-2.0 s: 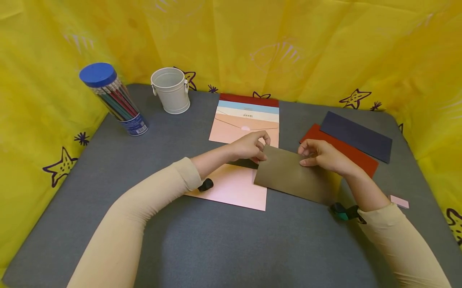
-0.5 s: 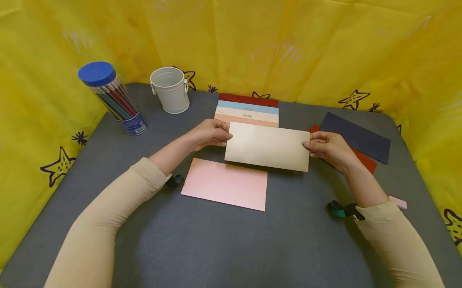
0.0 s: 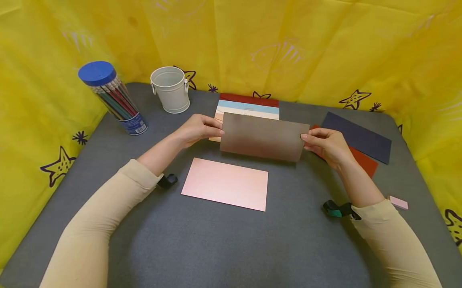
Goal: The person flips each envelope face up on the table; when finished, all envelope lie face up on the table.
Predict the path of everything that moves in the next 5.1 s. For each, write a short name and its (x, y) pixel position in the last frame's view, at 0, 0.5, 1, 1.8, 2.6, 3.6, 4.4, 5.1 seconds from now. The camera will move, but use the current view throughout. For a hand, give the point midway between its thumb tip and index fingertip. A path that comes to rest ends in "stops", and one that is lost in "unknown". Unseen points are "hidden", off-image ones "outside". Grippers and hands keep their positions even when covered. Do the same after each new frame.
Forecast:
gold envelope: (263, 138) (255, 133) (245, 139) stops
pink envelope: (226, 184) (226, 184) (226, 184) (226, 184) (226, 184) (226, 184) (226, 186) (237, 173)
left hand: (221, 131) (214, 127) (207, 131) (207, 135) (206, 135) (223, 168) (219, 171) (215, 154)
right hand: (303, 136) (295, 138) (282, 147) (278, 149) (277, 149) (257, 173) (259, 182) (271, 166)

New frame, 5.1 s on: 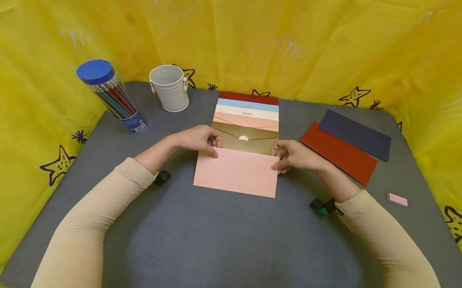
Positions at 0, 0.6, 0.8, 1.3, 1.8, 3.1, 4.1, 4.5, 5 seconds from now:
pink envelope: (237, 171) (250, 147) (252, 141) (253, 123) (251, 124) (245, 148) (242, 155) stops
left hand: (214, 153) (211, 134) (212, 130) (211, 116) (209, 115) (206, 138) (203, 146) (203, 145) (219, 136)
right hand: (271, 164) (286, 146) (288, 139) (293, 125) (289, 126) (280, 140) (276, 148) (276, 146) (295, 133)

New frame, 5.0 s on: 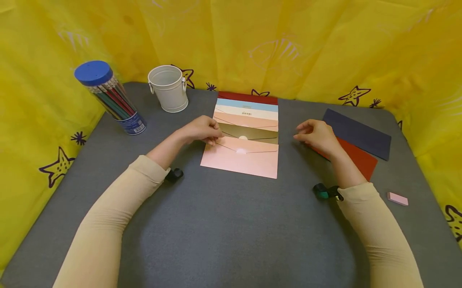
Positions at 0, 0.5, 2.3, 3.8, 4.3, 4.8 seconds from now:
crimson envelope: (351, 154) (351, 154) (339, 151) (332, 151) (324, 142) (307, 126)
left hand: (218, 136) (269, 128) unknown
right hand: (294, 133) (317, 129) (318, 136) (368, 168) (362, 154) (352, 136)

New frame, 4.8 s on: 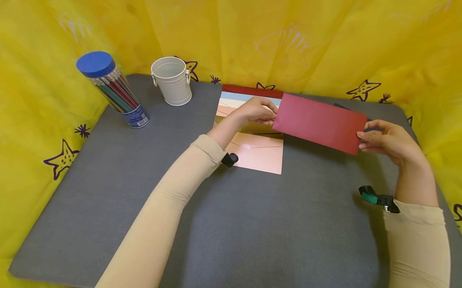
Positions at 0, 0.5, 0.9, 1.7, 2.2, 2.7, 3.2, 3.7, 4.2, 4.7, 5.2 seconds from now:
crimson envelope: (319, 123) (297, 115) (279, 119) (260, 137) (250, 155) (244, 167) stops
left hand: (275, 115) (249, 112) (235, 112) (220, 117) (214, 132) (207, 146) (205, 148) (204, 147) (213, 140) (244, 134) (271, 130)
right hand: (361, 133) (339, 124) (324, 125) (301, 131) (287, 144) (280, 157) (278, 158) (278, 158) (286, 149) (342, 124) (390, 139)

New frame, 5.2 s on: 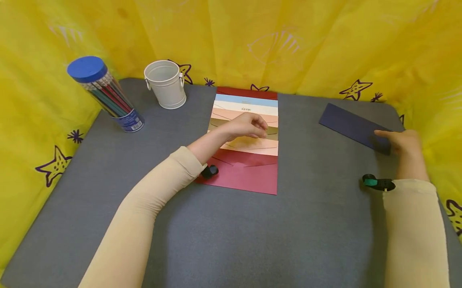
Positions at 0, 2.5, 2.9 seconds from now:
navy blue envelope: (356, 128) (314, 110) (299, 105)
left hand: (265, 131) (275, 103) (258, 102)
right hand: (382, 137) (352, 117) (342, 113)

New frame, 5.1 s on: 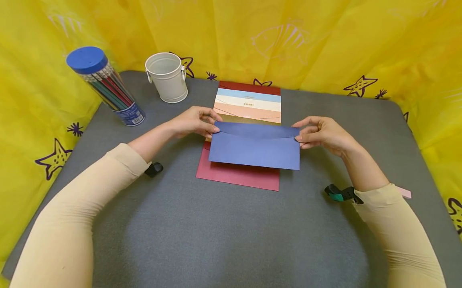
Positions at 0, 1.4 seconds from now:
navy blue envelope: (256, 146) (238, 183)
left hand: (216, 126) (200, 157)
right hand: (293, 134) (276, 171)

